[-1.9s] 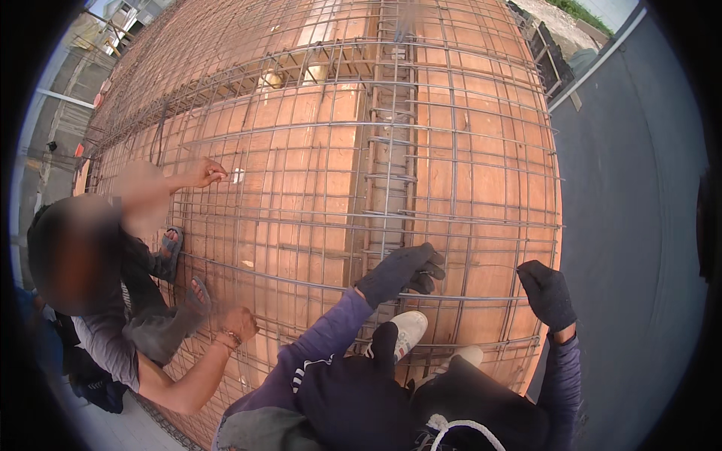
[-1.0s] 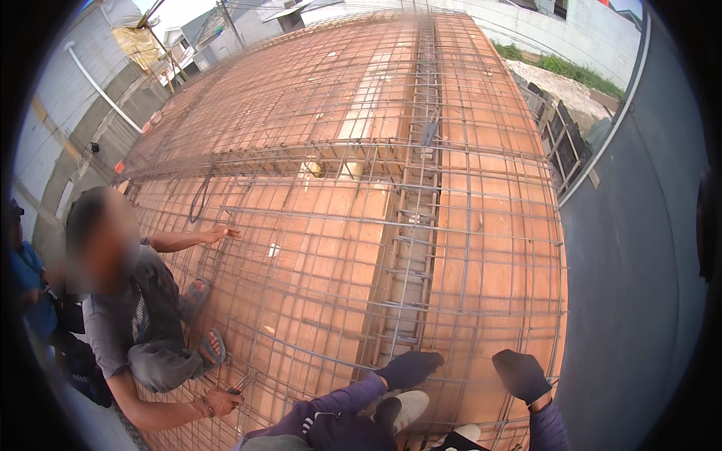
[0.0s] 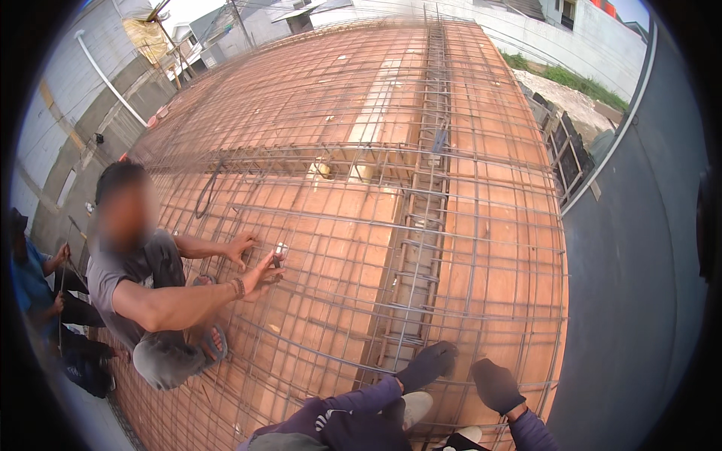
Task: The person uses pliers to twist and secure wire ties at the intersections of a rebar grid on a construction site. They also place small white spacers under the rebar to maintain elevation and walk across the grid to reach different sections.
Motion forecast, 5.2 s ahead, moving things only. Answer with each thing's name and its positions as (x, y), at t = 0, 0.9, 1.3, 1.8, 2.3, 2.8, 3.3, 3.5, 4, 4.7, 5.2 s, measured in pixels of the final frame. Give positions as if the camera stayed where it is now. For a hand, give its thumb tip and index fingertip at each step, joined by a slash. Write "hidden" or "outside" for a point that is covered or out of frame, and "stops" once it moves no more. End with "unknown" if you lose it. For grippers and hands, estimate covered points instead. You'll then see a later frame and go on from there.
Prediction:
left hand: (453, 358)/(455, 355) (447, 360)/(445, 354) (446, 349)/(453, 353) (457, 366)/(457, 368) (455, 371)/(457, 370) (458, 367)/(458, 370) (465, 364)/(465, 369) (465, 362)/(465, 366) (467, 358)/(467, 360) (452, 340)/(452, 345) (222, 414)/(233, 430)
right hand: (477, 380)/(474, 371) (459, 387)/(459, 382) (475, 370)/(475, 367) (468, 376)/(465, 369) (462, 377)/(466, 376) (460, 380)/(461, 377) (471, 376)/(469, 374) (472, 373)/(468, 369) (458, 377)/(465, 375) (500, 379)/(499, 374) unknown

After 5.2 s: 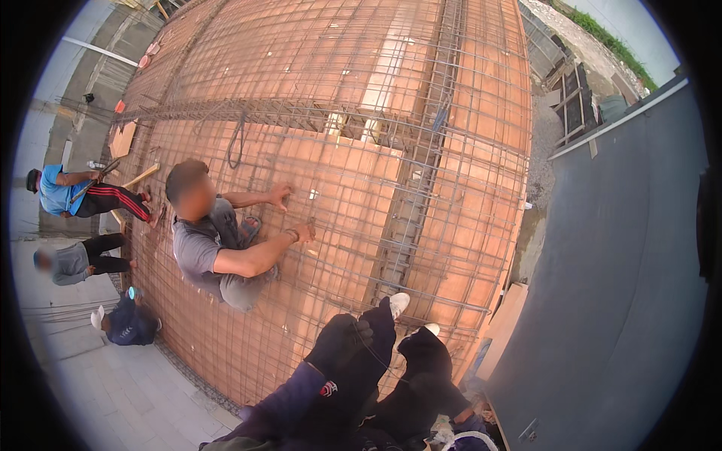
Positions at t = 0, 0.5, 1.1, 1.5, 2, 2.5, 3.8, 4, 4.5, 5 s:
thin tie wire: (389, 366) (357, 359) (354, 127) (294, 63) (247, 1) (224, 1) outside (180, 1) (168, 1) (167, 5)
left hand: (349, 315)/(354, 319) (272, 289)/(292, 281) (273, 105)/(282, 105) (221, 108)/(226, 106) (200, 39)/(206, 36) (184, 38)/(189, 35) (165, 15)/(168, 14) (163, 18)/(166, 18) (152, 13)/(155, 13) (153, 18)/(155, 16)
right hand: (418, 391)/(410, 383) (418, 393)/(418, 381) (415, 133)/(418, 144) (354, 21)/(358, 30) outside outside outside outside outside outside

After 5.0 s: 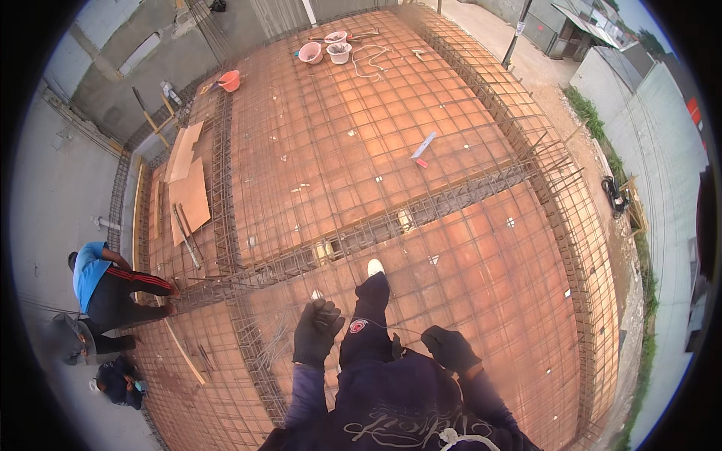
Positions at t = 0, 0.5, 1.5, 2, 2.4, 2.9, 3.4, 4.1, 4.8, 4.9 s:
large flat stone piece: (417, 52) (417, 52) (417, 52) (417, 52) (417, 52) (417, 52) (417, 52) (413, 44) (393, 35) (393, 34)
thin tie wire: (381, 327) (359, 207) (368, 52) hidden hidden hidden hidden hidden hidden hidden
left hand: (308, 301)/(320, 304) (289, 181)/(299, 182) (317, 46)/(329, 46) (337, 12)/(346, 13) (341, 14)/(348, 14) (367, 16)/(367, 17) (383, 32)/(381, 34) (394, 33)/(393, 37) stops
right hand: (425, 346)/(425, 342) (405, 227)/(400, 222) (403, 62)/(401, 66) (404, 27)/(404, 32) (405, 22)/(403, 24) (413, 30)/(413, 33) (424, 57)/(429, 56) (417, 45)/(415, 48) (417, 63)/(423, 62) (421, 61)/(425, 62)

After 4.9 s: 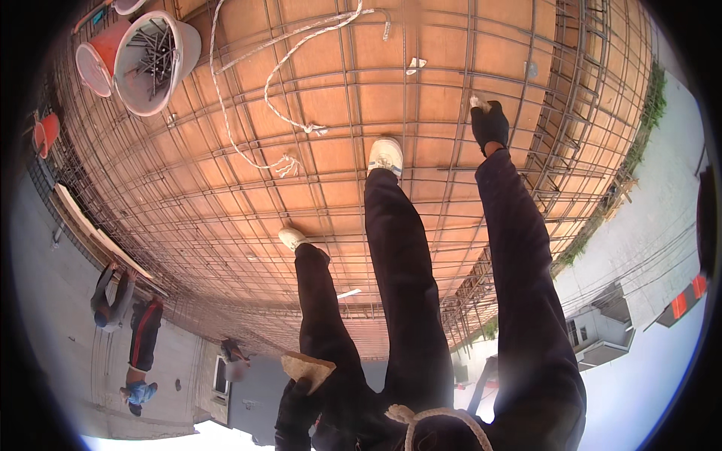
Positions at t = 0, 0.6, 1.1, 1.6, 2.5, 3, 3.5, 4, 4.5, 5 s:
large flat stone piece: (307, 370) (284, 427) (277, 413) (270, 400) (257, 392) (262, 400) (258, 392) (256, 399) (255, 388) (262, 386)
small white stone piece: (478, 104) (320, 372) (264, 412) (262, 391) (250, 390) (256, 398) (255, 389) (253, 394) (251, 390) (253, 381)
left hand: (308, 378)/(313, 369) (298, 425)/(303, 408) (284, 417)/(285, 406) (278, 406)/(276, 400) (290, 402)/(285, 399) (289, 408)/(285, 406) (280, 404)/(278, 402) (256, 400)/(256, 396) (255, 388)/(253, 387) (265, 386)/(262, 383)
right hand: (473, 107)/(483, 106) (339, 394)/(323, 366) (264, 421)/(264, 406) (262, 396)/(264, 387) (250, 394)/(254, 387) (255, 401)/(259, 396) (256, 391)/(258, 387) (253, 396)/(255, 393) (251, 392)/(253, 389) (255, 384)/(255, 381)

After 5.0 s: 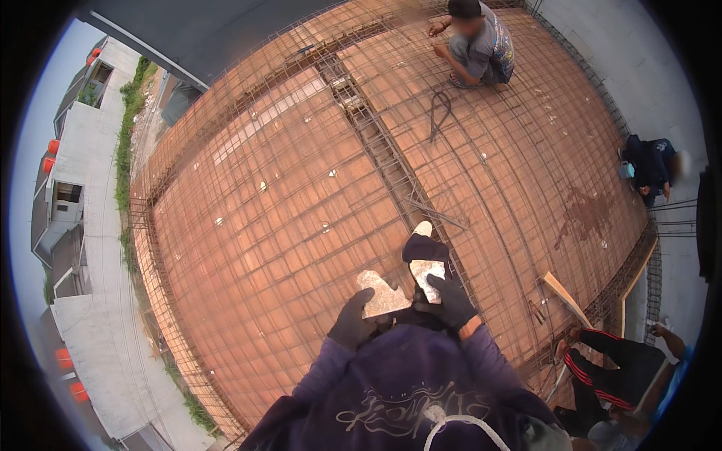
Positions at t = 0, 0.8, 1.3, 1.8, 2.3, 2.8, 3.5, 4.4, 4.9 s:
large flat stone piece: (381, 294) (357, 111) (334, 40) (336, 0) (405, 8) (403, 32) (402, 40) (395, 51) (395, 51)
small white stone piece: (428, 277) (368, 113) (338, 50) (319, 15) outside outside outside (393, 40) (391, 35)
left hand: (365, 292)/(382, 285) (346, 118)/(362, 120) (338, 56)/(347, 59) (314, 13)/(317, 17) outside outside outside (390, 41)/(394, 43) (400, 27)/(397, 30)
right hand: (417, 296)/(420, 280) (376, 109)/(385, 129) (343, 45)/(356, 62) (343, 8)/(344, 20) (414, 17)/(409, 24) (413, 46)/(405, 49) (406, 48)/(405, 58) (404, 62)/(409, 65) (435, 57)/(438, 57)

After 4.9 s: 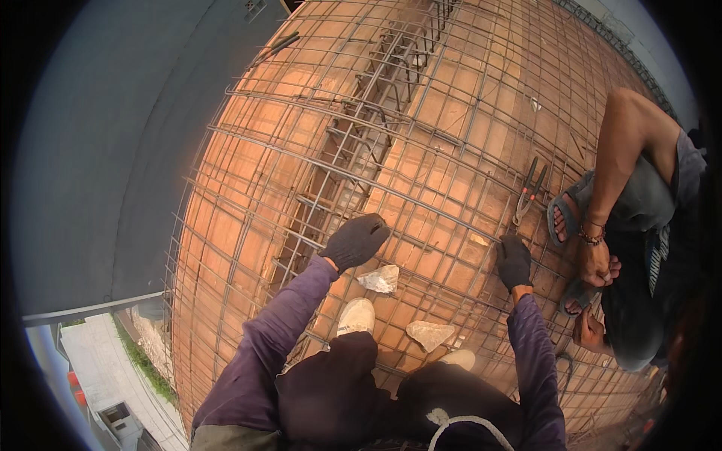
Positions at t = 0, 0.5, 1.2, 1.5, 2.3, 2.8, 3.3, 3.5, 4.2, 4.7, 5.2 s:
loose steel rebar rod: (359, 179) (359, 179) (363, 182) (360, 182) (388, 196) (427, 209) (425, 212) (427, 215) (443, 218) (452, 223) (495, 232)
left hand: (384, 233)/(376, 236) (404, 199)/(404, 197) (404, 198)/(398, 198) (401, 198)/(393, 194) (391, 193)/(388, 187) (387, 194)/(383, 189) (390, 196)/(384, 190) (388, 196)/(384, 189) (393, 202)/(389, 199) (391, 198)/(392, 189) (487, 257)/(479, 259)
right hand: (501, 247)/(503, 240) (509, 251)/(518, 247) (499, 248)/(509, 243) (498, 245)/(503, 241) (544, 284)/(550, 285) (565, 292)/(578, 287) (570, 285)/(572, 283) (572, 287)/(572, 287) (572, 294)/(572, 295) (573, 292)/(571, 290) (533, 282)/(533, 280)

